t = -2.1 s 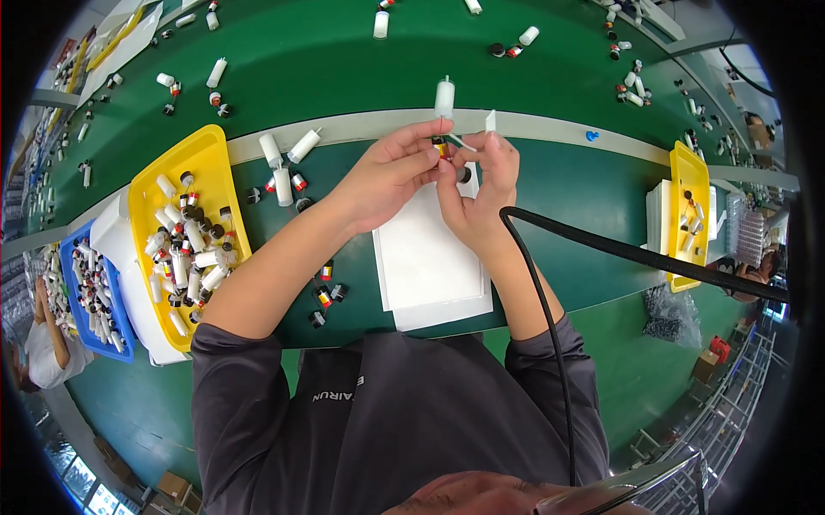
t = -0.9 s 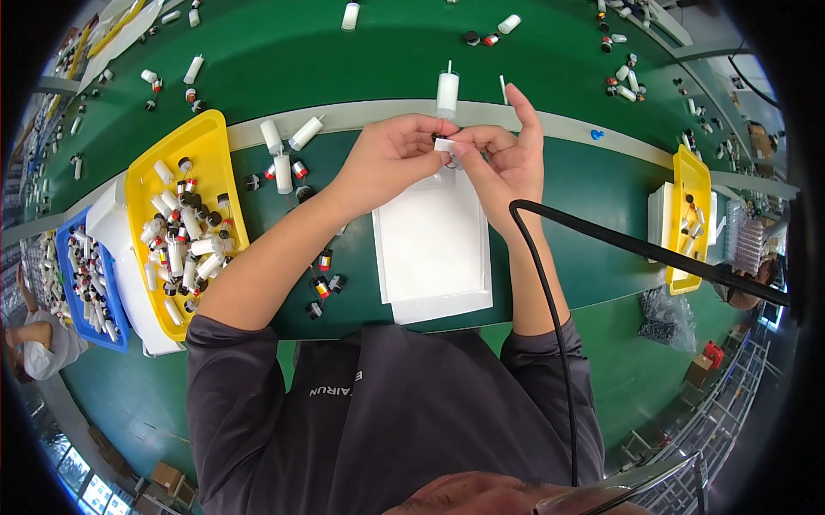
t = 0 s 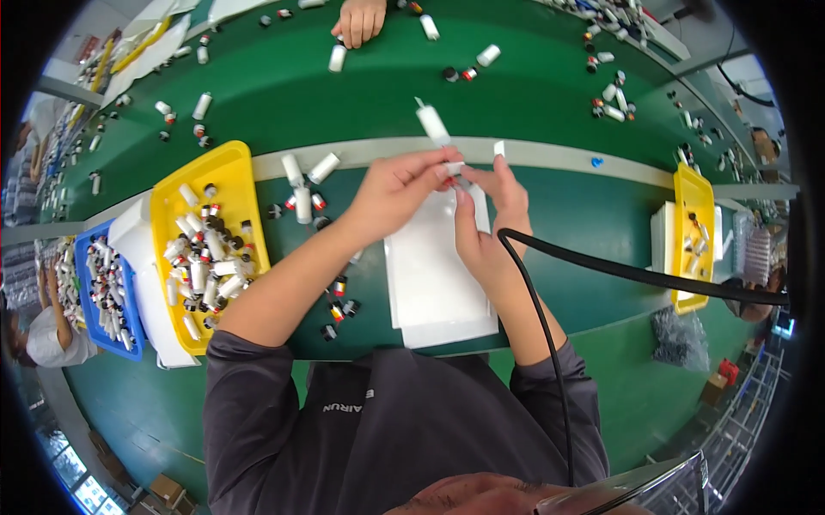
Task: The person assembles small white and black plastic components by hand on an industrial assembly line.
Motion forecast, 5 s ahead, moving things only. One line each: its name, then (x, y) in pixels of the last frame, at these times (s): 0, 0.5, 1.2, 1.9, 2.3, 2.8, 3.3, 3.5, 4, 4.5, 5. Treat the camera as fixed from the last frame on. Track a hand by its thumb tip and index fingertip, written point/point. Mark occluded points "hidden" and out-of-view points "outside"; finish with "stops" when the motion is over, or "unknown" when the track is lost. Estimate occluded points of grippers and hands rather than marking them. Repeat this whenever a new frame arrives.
white cylinder assembly with wired motor: (438, 135) (362, 64) (336, 63) (279, 66) stops
white cylinder assembly with wired motor: (424, 21) (424, 21) (417, 9) (435, 151) (449, 158) (448, 172) (463, 195) (462, 195) (465, 208) (417, 107) (406, 87)
white cylinder assembly with wired motor: (616, 113) (616, 113) (616, 113) (616, 113) (616, 113) (616, 113) (616, 113) (616, 113) (616, 113) (616, 113) (562, 97)
small white adhesive strip: (499, 149) (515, 161) (506, 160) (490, 134) (517, 139) (477, 183) (475, 193) (472, 192) (471, 186) hidden hidden
left hand: (441, 171)/(455, 154) (360, 87)/(364, 80) (403, 20)/(409, 4) (416, 121)/(460, 137) (462, 178)/(473, 156) (469, 185)/(476, 159) (478, 208)/(483, 180) (476, 208)/(481, 179) (473, 195)/(484, 174) (364, 98)/(364, 77) (534, 92)/(525, 69)
right hand: (467, 194)/(504, 153) (511, 169)/(521, 160) (509, 176)/(516, 165) (441, 206)/(491, 142) (482, 193)/(521, 154) (480, 195)/(492, 179) (491, 191)/(486, 184) (487, 192)/(482, 185) (486, 188)/(491, 172) (489, 226)/(480, 208) (483, 229)/(490, 224)

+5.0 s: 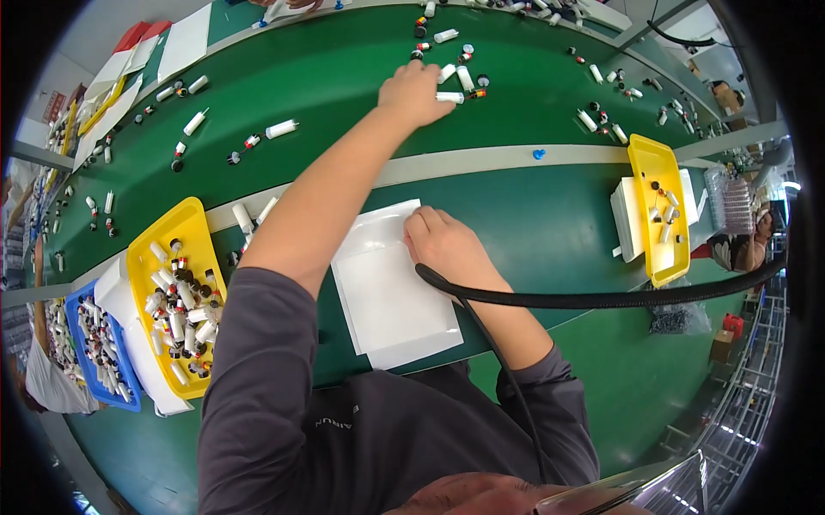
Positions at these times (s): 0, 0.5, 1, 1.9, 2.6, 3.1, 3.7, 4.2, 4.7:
white cylinder assembly with wired motor: (458, 97) (433, 127) (382, 175) (418, 165) (437, 161) (434, 152) (330, 99) (267, 124) (267, 124)
white cylinder assembly with wired motor: (445, 73) (445, 73) (445, 73) (445, 73) (445, 73) (445, 73) (445, 73) (445, 73) (437, 138)
small white adhesive strip: hidden (490, 156) (415, 172) (436, 184) (427, 192) (421, 186) hidden hidden hidden
left hand: (448, 101)/(436, 81) (415, 124)/(424, 122) (359, 159)/(391, 153) (424, 197)/(427, 172) (432, 204)/(437, 176) (421, 190)/(433, 170) (318, 120)/(321, 107) (330, 102)/(313, 88) (419, 132)/(429, 138)
right hand: (412, 241)/(418, 235) (474, 188)/(489, 176) (397, 221)/(422, 183) (441, 195)/(448, 182) (439, 189)/(440, 185) (435, 208)/(428, 184) (468, 201)/(460, 184) (463, 220)/(460, 216) (468, 215)/(467, 211)

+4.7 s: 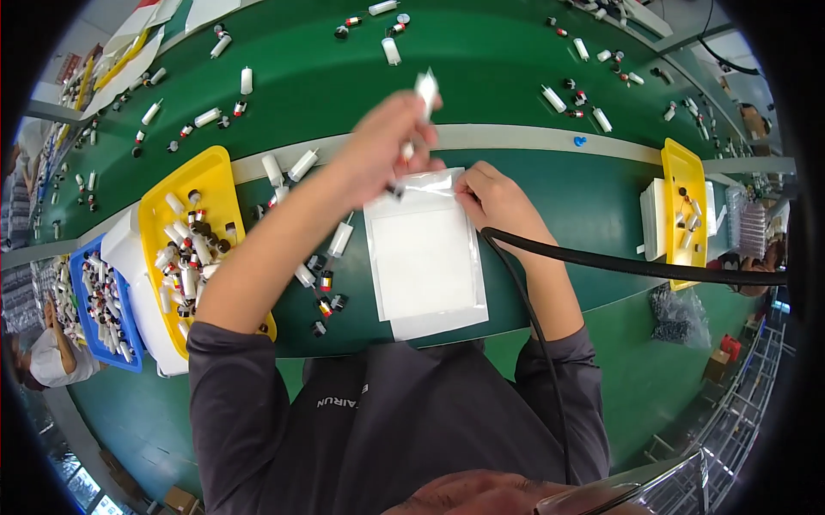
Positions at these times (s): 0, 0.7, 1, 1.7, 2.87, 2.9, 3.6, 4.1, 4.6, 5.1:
white cylinder assembly with wired motor: (419, 113) (414, 127) (451, 124) (455, 115) (495, 123) (490, 120) (302, 46) (311, 77) stops
white cylinder assembly with wired motor: (563, 106) (563, 106) (563, 106) (563, 106) (563, 106) (563, 106) (563, 106) (563, 106) (559, 112) (532, 139)
small white adhesive strip: hidden (459, 118) (478, 118) (479, 121) (486, 146) (485, 144) hidden hidden hidden hidden
left hand: (418, 101)/(432, 107) (399, 112)/(428, 107) (448, 153)/(465, 135) (459, 150)/(459, 130) (483, 157)/(490, 135) (484, 155)/(491, 135) (280, 82)/(270, 72) (472, 94)/(474, 82) (492, 78)/(502, 83) (437, 111)/(471, 112)
right hand: (468, 194)/(468, 190) (431, 173)/(464, 130) (468, 158)/(482, 129) (461, 165)/(485, 135) (485, 155)/(485, 152) (488, 154)/(490, 148) (450, 223)/(443, 209) (458, 224)/(448, 206) (475, 214)/(478, 206) (498, 173)/(531, 135)

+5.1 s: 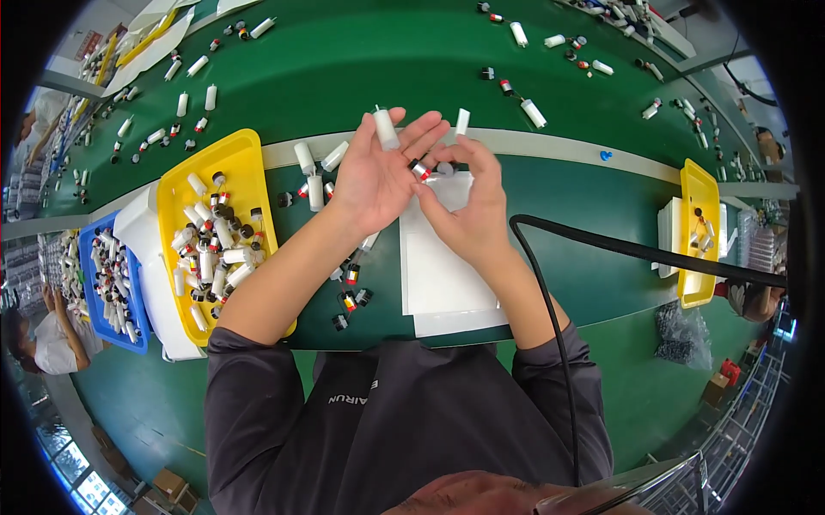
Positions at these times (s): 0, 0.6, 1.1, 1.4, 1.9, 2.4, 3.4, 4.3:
white cylinder assembly with wired motor: (397, 145) (435, 135) (447, 135) (465, 141) (477, 145) (397, 59) (240, 54) (240, 54)
white cylinder assembly with wired motor: (522, 102) (522, 102) (522, 102) (522, 102) (522, 102) (522, 102) (473, 123) (515, 124)
small white adhesive strip: (462, 122) (493, 121) (470, 150) (472, 169) (475, 167) hidden hidden hidden
left hand: (368, 114)/(403, 113) (446, 158)/(458, 136) (455, 165)/(464, 140) (468, 181)/(479, 149) (474, 172)/(486, 151) (392, 86)/(390, 67) (456, 109)/(474, 109) (514, 159)/(490, 100)
right hand: (434, 180)/(466, 137) (461, 176)/(491, 133) (470, 175)/(485, 155) (483, 167)/(485, 162) (485, 165)/(489, 158) (478, 217)/(470, 193) (503, 214)/(502, 214) (519, 174)/(529, 167)

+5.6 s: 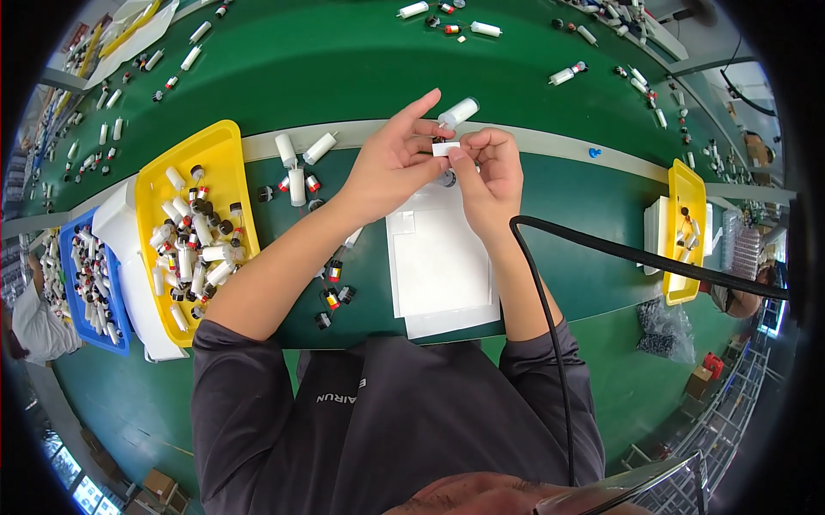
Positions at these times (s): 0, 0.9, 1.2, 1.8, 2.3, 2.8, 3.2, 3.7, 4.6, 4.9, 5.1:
white cylinder assembly with wired motor: (451, 124) (460, 108) (369, 37) (291, 63) stops
white cylinder assembly with wired motor: (412, 12) (412, 12) (412, 12) (379, 14) (416, 80) (473, 121) (494, 142) (482, 122) (487, 137) (491, 140) (491, 143)
small white adhesive strip: (446, 149) (435, 130) hidden hidden hidden hidden hidden hidden hidden hidden hidden
small white adhesive strip: hidden hidden hidden hidden hidden (494, 129) (510, 124) (500, 132) (485, 157) stops
left hand: (443, 164)/(437, 94) (429, 128)/(427, 90) (335, 59)/(328, 39) (364, 20)/(352, 6) (371, 46)/(395, 51) (452, 128)/(454, 102) (479, 159)/(493, 154) (474, 146)/(484, 134) (478, 170)/(488, 142) (486, 160)/(490, 145) (485, 160)/(489, 146)
right hand: (453, 153)/(470, 138) (450, 153)/(451, 128) (432, 231)/(423, 210) (434, 223)/(432, 212) (454, 219)/(460, 216) (459, 178)/(494, 142) (486, 171)/(512, 138) (489, 171)/(502, 149) (496, 157)/(510, 146) stops

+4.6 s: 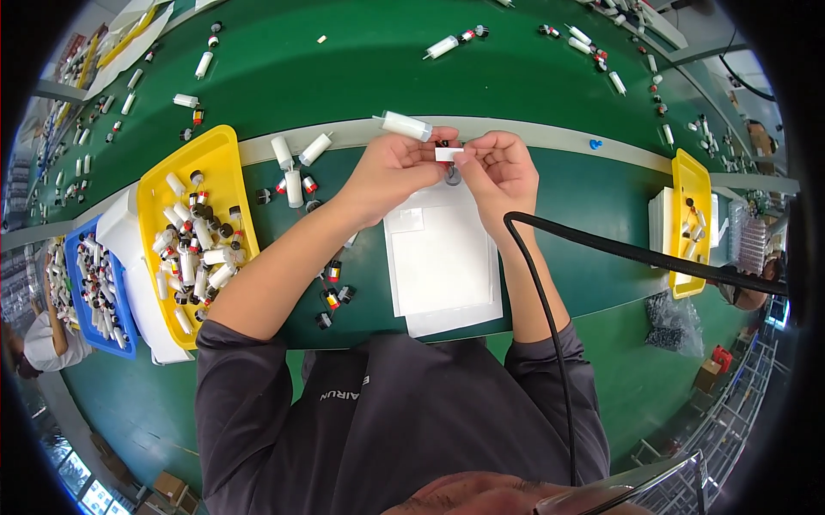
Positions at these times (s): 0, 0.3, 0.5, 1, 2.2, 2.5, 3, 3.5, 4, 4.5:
white cylinder assembly with wired motor: (425, 135) (431, 138) (431, 142) (417, 142) (256, 75) stops
white cylinder assembly with wired motor: (455, 42) (455, 42) (455, 42) (455, 42) (430, 77) (415, 132) (442, 135) (433, 121) (436, 125) (454, 137)
small white adhesive strip: (449, 154) (451, 152) (448, 153) (435, 145) hidden hidden hidden hidden hidden hidden
small white adhesive strip: hidden hidden hidden hidden hidden (463, 139) (486, 130) (478, 132) (457, 161) (446, 163)
left hand: (442, 169)/(455, 138) (449, 158)/(458, 141) (449, 158)/(457, 142) (433, 148)/(442, 124) (397, 52)/(427, 63) (384, 110)/(421, 110) (446, 148)/(455, 131) (451, 154)/(454, 131) (444, 160)/(453, 135) (448, 178)/(459, 150)
right hand: (460, 154)/(475, 140) (462, 153)/(479, 140) (462, 153)/(480, 143) (452, 166)/(450, 142) (456, 212)/(459, 208) (438, 179)/(474, 148) (461, 166)/(489, 140) (460, 165)/(486, 143) (467, 163)/(473, 156) (456, 158)/(460, 155)

